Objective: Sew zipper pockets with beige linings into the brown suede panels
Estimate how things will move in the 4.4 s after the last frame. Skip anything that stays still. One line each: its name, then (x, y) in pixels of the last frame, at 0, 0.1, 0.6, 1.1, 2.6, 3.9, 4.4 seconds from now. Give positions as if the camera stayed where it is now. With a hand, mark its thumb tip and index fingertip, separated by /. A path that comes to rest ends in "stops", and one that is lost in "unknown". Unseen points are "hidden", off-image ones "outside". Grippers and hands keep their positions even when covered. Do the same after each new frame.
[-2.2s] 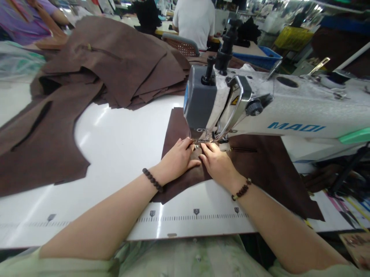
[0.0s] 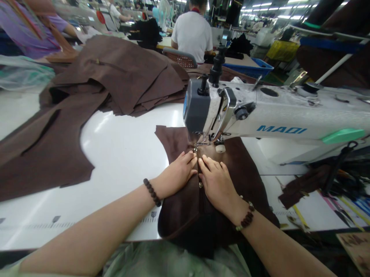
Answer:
brown suede panel with zipper: (205, 192) (206, 193) (210, 211) (232, 208) (214, 234) (208, 210) (206, 208)
left hand: (196, 171)/(199, 161) (195, 186)/(200, 179) (164, 251)/(177, 254) (239, 253)/(235, 263) (190, 213)/(193, 204) (202, 217)/(204, 195) (201, 212)/(202, 191)
right hand: (203, 173)/(198, 161) (207, 172)/(198, 166) (208, 185)/(199, 195) outside/(231, 241) outside/(212, 266) (214, 200)/(202, 187) (212, 195)/(201, 183)

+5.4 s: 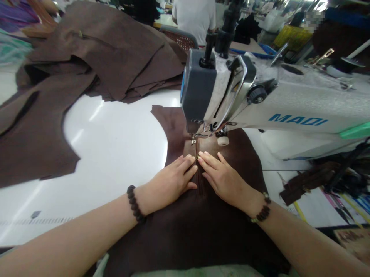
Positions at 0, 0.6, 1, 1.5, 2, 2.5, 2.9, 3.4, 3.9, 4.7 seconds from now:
brown suede panel with zipper: (199, 192) (199, 181) (197, 178) (198, 176) (200, 173) (201, 172) (201, 167) (199, 153) (199, 150) (199, 150)
left hand: (196, 186)/(197, 168) (195, 173)/(196, 157) (196, 170)/(197, 157) (195, 173)/(196, 158) (193, 191)/(196, 175) (193, 196)/(199, 180) (193, 189)/(199, 175) (193, 172)/(199, 162) (195, 172)/(197, 159) (196, 173)/(198, 158)
right hand: (206, 172)/(196, 159) (203, 160)/(196, 148) (201, 148)/(197, 146) unknown

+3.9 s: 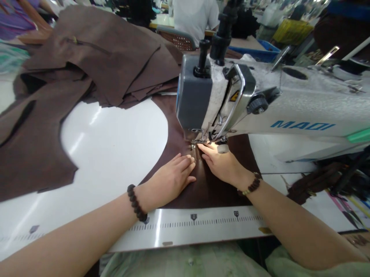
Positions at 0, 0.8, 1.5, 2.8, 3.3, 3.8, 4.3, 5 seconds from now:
brown suede panel with zipper: (199, 155) (199, 155) (198, 150) (205, 149) (217, 164) (230, 167) (228, 166) (226, 168)
left hand: (196, 179)/(197, 165) (196, 179)/(198, 164) (194, 169)/(196, 155) (187, 160)/(191, 153) (195, 165)/(190, 155) (198, 171)/(193, 152) (198, 172)/(196, 152) (196, 173)/(195, 155)
right hand: (205, 154)/(197, 145) (201, 155)/(197, 147) (199, 148)/(198, 152) (213, 150)/(214, 146) (210, 158)/(206, 149) (201, 164)/(199, 149) (203, 162)/(197, 150) (203, 161)/(197, 149)

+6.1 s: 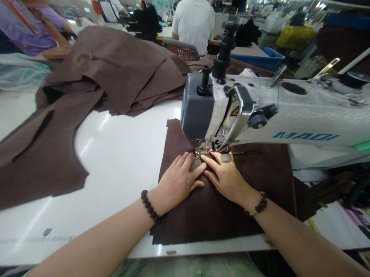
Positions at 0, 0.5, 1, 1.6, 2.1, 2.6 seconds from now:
left hand: (202, 184)/(203, 165) (204, 185)/(196, 159) (204, 185)/(196, 161) (202, 184)/(196, 158) stops

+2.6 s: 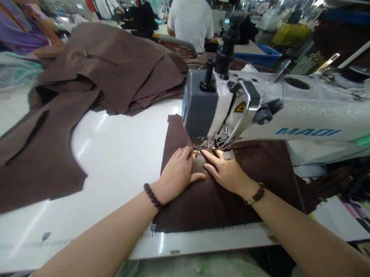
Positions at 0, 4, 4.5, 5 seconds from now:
beige pocket lining piece: hidden outside hidden (225, 203)
right hand: (206, 164)/(202, 151) outside unknown

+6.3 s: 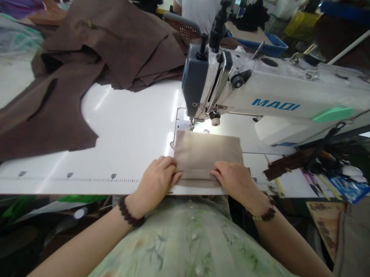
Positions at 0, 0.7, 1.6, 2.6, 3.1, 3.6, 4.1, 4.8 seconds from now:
beige pocket lining piece: (208, 158) (220, 171) (213, 159) (211, 160) (213, 159) (218, 160) (211, 161) (214, 175)
brown zipper with brass pull: hidden hidden hidden (297, 167) (289, 165) (201, 154) (194, 159) (194, 177)
left hand: (180, 172)/(175, 176) (187, 153)/(195, 148) (185, 141)/(191, 139) (187, 182)/(197, 174) (191, 186)/(199, 175) (191, 181)/(192, 178) (188, 182)/(187, 186) (190, 204)/(193, 206)
right hand: (213, 171)/(218, 175) (203, 170)/(193, 155) (194, 150)/(193, 135) (277, 182)/(269, 176) (282, 175)/(275, 175) (200, 173)/(193, 174) (194, 144)/(191, 136) (196, 157)/(191, 148)

